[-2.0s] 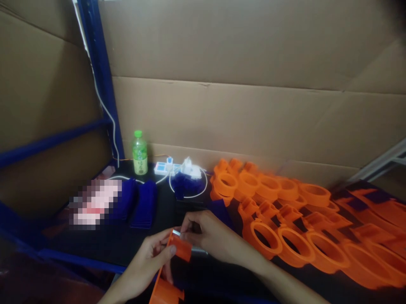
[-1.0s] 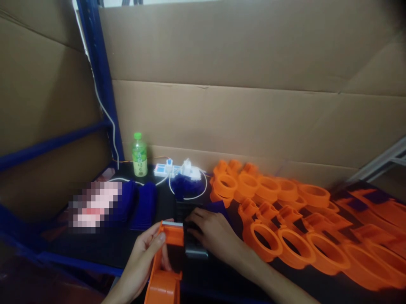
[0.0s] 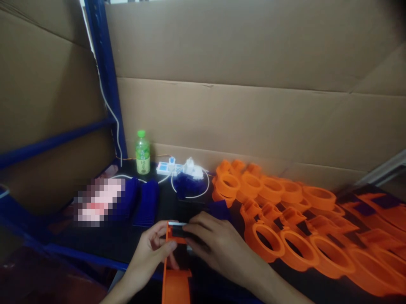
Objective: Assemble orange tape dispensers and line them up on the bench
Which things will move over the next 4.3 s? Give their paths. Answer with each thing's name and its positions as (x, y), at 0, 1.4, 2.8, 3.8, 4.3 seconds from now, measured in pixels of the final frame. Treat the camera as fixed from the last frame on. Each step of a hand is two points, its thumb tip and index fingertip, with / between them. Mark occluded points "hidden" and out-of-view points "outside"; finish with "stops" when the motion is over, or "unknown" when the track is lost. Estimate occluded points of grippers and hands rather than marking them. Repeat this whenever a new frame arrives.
orange tape dispenser body: (174, 270) (161, 268) (164, 273) stops
serrated metal blade: (176, 223) (170, 226) (163, 220) (164, 221) (166, 222)
black roller: (180, 231) (171, 234) (163, 227) (164, 228) (165, 229)
small blue side cap: hidden (194, 180) (178, 226) (176, 231) (175, 233)
left hand: (177, 239)/(180, 229) (171, 228)/(177, 229) (168, 223)/(171, 225) (171, 230)/(171, 224) (172, 233)/(173, 222)
right hand: (192, 238)/(183, 231) (195, 183)/(194, 179) (186, 232)/(179, 226) (184, 240)/(176, 235) (186, 241)/(175, 234)

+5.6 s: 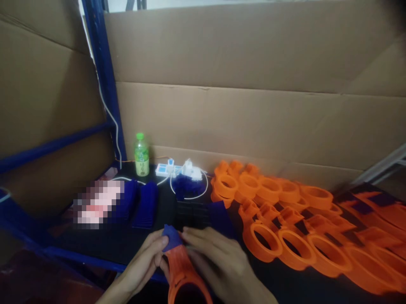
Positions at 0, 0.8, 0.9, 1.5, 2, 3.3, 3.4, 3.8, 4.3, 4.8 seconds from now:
orange tape dispenser body: (182, 272) (178, 269) (176, 269) (175, 272) (177, 275) (176, 267) (176, 267) (172, 270) stops
small blue side cap: (171, 237) (156, 234) (156, 236) (155, 239) (156, 235) (157, 259) (158, 261) (156, 270) (158, 274) (158, 268)
long blue plastic cover: hidden (220, 220) (219, 220) (183, 248) (184, 247) (189, 264) (189, 265) (189, 272) stops
left hand: (166, 234)/(175, 231) (163, 231)/(173, 225) (163, 232)/(173, 227) (160, 228)/(173, 228) (162, 231)/(170, 221) (171, 263)/(169, 224) (173, 267)/(170, 226) (173, 279)/(174, 232) (171, 291)/(174, 233) (171, 286)/(175, 230)
right hand: (199, 247)/(187, 233) (230, 213)/(229, 201) (230, 212)/(229, 201) (190, 253)/(182, 242) (181, 255)/(182, 241) (188, 245)/(193, 243) (187, 238)/(194, 241) (185, 240)/(185, 237) (185, 241)/(185, 240) (187, 241)/(191, 250)

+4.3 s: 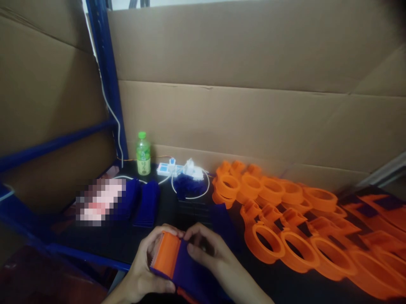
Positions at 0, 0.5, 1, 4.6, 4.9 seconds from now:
orange tape dispenser body: (315, 199) (315, 199) (315, 199) (315, 169) (208, 250)
left hand: (172, 291)/(176, 232) (173, 285)/(177, 230) outside/(183, 241) (172, 238)/(179, 231) (165, 246)/(174, 218)
right hand: (187, 240)/(187, 239) (189, 241)/(192, 249) (196, 250)/(196, 253) (310, 177)/(314, 167) (227, 269)/(224, 225)

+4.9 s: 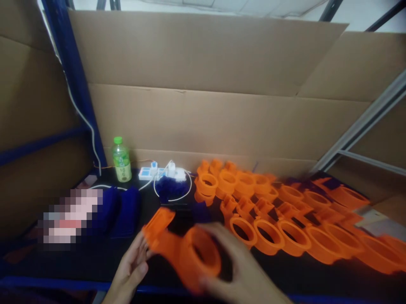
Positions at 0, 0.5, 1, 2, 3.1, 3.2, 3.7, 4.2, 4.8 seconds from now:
orange tape dispenser body: (182, 250) (142, 268) (144, 269) (149, 260) (148, 264) (149, 264) (152, 268) (152, 270) (154, 272)
serrated metal blade: hidden hidden hidden (169, 216) (174, 218) (174, 219) (174, 220) (167, 222) (161, 222)
left hand: (142, 254)/(153, 223) (134, 230)/(150, 230) (140, 229)/(151, 252) (145, 218)/(149, 205) (149, 229)/(153, 213) (150, 229)/(152, 213) (154, 233)/(153, 213) (156, 235)/(155, 216) (158, 237)/(157, 217)
right hand: (203, 265)/(200, 222) (188, 258)/(177, 247) (196, 255)/(185, 256) (175, 214)/(176, 222) (178, 219)/(181, 224) (179, 217)/(182, 223) (180, 216)/(181, 221) (172, 221)/(175, 223) (166, 222)/(168, 225)

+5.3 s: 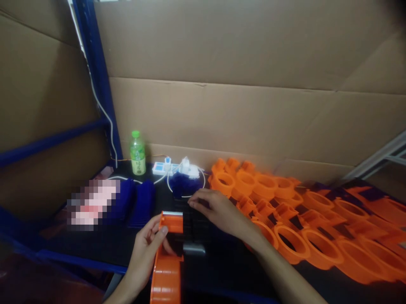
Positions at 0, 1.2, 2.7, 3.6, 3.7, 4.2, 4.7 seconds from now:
orange tape dispenser body: (166, 263) (171, 263) (169, 263) (175, 260) (175, 260) (168, 264) (168, 265)
serrated metal blade: (173, 213) (173, 214) (172, 214) (167, 213) (166, 214) (165, 215) (162, 216)
black roller: hidden (207, 222) (172, 221) (168, 220) (168, 220) (166, 221) (164, 222)
right hand: (191, 203)/(189, 207) (202, 223)/(197, 218) (178, 193)/(173, 195) (184, 210)/(180, 207) (181, 214)/(177, 209) (185, 211)/(180, 202) (180, 224)/(172, 208)

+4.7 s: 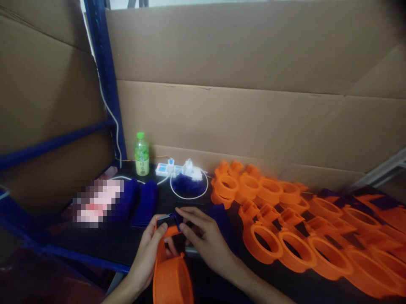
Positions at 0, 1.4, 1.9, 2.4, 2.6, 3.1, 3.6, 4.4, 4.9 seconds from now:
orange tape dispenser body: (170, 266) (169, 273) (169, 274) (181, 274) (194, 270) (182, 264) (179, 266) (180, 264) (185, 269)
serrated metal blade: (164, 217) (167, 221) (168, 222) (171, 222) hidden hidden hidden hidden hidden
black roller: (166, 223) (167, 229) (167, 228) (171, 230) hidden hidden hidden hidden hidden
small blue side cap: (178, 220) (180, 230) (179, 232) (183, 232) (194, 222) (163, 232) (163, 231) (159, 229) (156, 230)
long blue plastic cover: hidden hidden hidden hidden hidden hidden hidden (222, 219) (180, 234)
left hand: (169, 221)/(170, 216) (172, 230)/(172, 223) (173, 230)/(173, 224) (174, 241)/(179, 221) (171, 241)/(182, 225) (172, 235)/(178, 232) (170, 232)/(181, 235) (165, 226)/(179, 229) (161, 229)/(167, 213)
right hand: (182, 225)/(175, 209) (184, 239)/(176, 224) (183, 239)/(176, 221) (189, 239)/(180, 221) (198, 231)/(189, 215) (219, 231)/(209, 215) (214, 198)/(211, 193) (229, 207)/(227, 196) (180, 245)/(180, 232)

